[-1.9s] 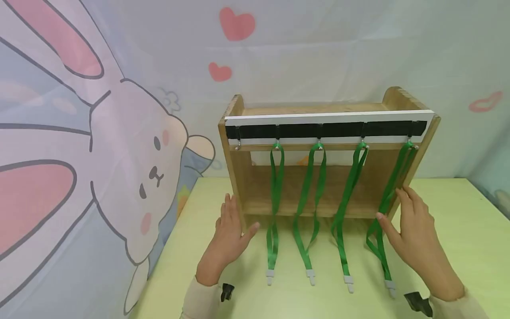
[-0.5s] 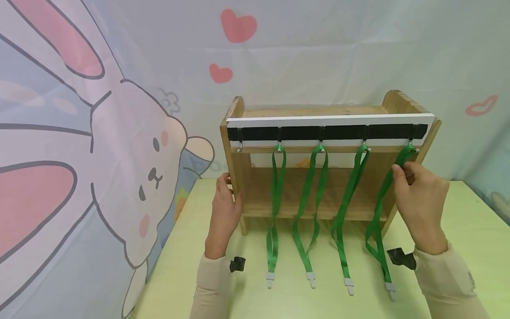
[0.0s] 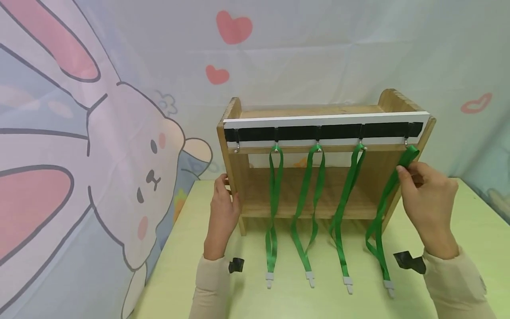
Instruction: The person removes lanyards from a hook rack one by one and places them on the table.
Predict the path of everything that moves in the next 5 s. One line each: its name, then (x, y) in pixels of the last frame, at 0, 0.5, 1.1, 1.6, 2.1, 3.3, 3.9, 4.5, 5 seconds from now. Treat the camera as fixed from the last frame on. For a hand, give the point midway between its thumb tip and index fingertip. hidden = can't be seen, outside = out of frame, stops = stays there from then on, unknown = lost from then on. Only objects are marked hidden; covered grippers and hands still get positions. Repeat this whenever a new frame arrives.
green lanyard with white clip: (380, 215) (387, 220) (380, 237) (376, 245) (375, 252) (368, 258) (359, 259) stops
right hand: (391, 167) (396, 171) (382, 196) (374, 209) (369, 224) (364, 247) (366, 231) (364, 193) (351, 172)

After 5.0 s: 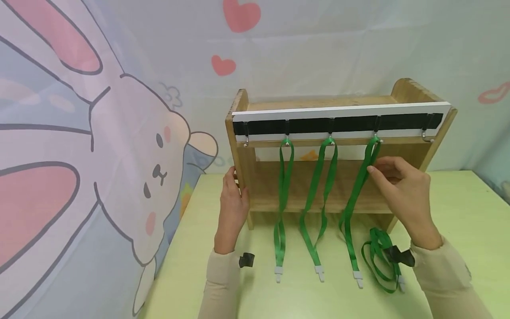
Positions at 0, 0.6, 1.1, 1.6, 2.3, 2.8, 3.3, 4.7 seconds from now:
green lanyard with white clip: (349, 208) (351, 210) (349, 215) (347, 225) (349, 245) (345, 247) (341, 250) (337, 253)
right hand: (363, 166) (363, 160) (365, 171) (359, 190) (353, 227) (347, 234) (342, 233) (342, 210)

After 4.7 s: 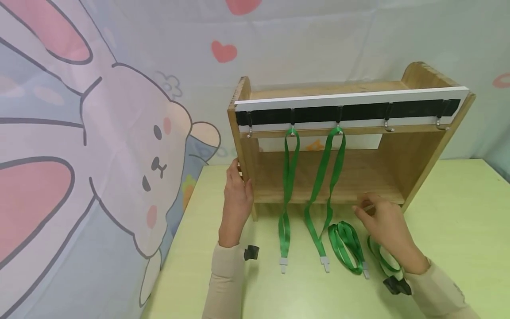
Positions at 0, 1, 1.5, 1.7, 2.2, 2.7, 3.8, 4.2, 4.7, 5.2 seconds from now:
green lanyard with white clip: (321, 197) (321, 197) (319, 197) (319, 197) (321, 199) (322, 211) (314, 230) (312, 230) (309, 239) (308, 239)
right hand: (348, 202) (329, 162) (321, 160) (321, 161) (328, 162) (332, 178) (315, 220) (310, 222) (306, 232) (307, 232)

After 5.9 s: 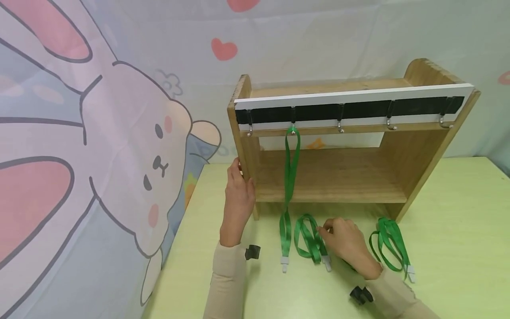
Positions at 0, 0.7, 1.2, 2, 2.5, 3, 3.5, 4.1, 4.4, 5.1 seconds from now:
green lanyard with white clip: (288, 198) (288, 198) (288, 198) (288, 198) (286, 200) (287, 203) (281, 216) (280, 230) stops
right hand: (313, 226) (305, 194) (299, 169) (283, 159) (283, 155) (288, 157) (281, 177) (283, 202) (281, 209) (280, 216)

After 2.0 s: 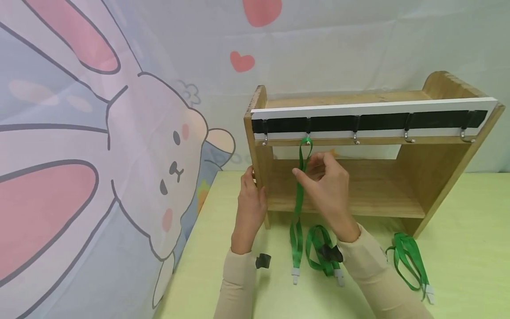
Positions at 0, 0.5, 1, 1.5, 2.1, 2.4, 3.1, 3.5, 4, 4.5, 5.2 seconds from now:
green lanyard with white clip: (299, 208) (299, 209) (300, 211) (293, 225) (292, 239) (292, 241) (291, 243) (291, 244) (288, 247) stops
right hand: (297, 167) (297, 164) (302, 165) (295, 186) (295, 211) (293, 218) (291, 225) (289, 226) (287, 231) (285, 235) (292, 233)

